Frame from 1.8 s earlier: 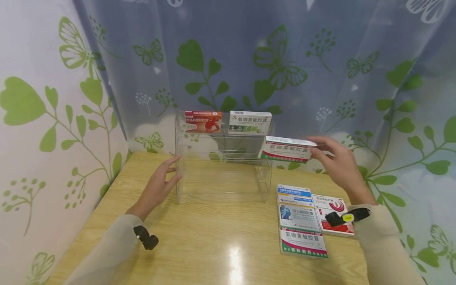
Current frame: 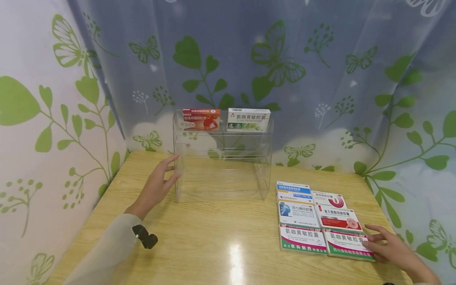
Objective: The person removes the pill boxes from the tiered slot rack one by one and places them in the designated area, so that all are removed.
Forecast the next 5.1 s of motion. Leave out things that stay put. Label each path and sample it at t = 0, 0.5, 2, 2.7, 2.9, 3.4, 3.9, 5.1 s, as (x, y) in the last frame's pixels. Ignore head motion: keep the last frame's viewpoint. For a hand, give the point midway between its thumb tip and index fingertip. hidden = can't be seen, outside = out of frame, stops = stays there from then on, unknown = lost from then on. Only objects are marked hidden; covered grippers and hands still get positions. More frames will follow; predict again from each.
white pill box with green pictures: (249, 120) (249, 120) (247, 121) (256, 99) (268, 109) (308, 168) (316, 228) (307, 269)
right hand: (356, 229) (356, 222) (261, 112) (276, 98) (287, 105) (326, 159) (329, 213) (319, 251)

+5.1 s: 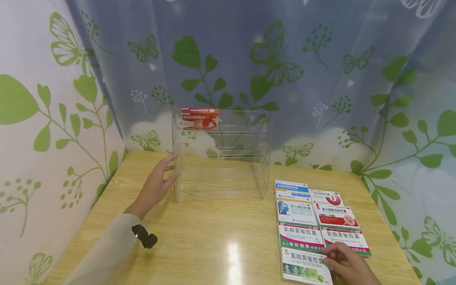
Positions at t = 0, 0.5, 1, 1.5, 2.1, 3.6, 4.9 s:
red-orange pill box: (200, 120) (200, 120) (200, 120) (200, 120) (200, 120) (242, 112) (360, 258)
right hand: (316, 249) (319, 249) (318, 208) (279, 145) (231, 115) (261, 110) (365, 237)

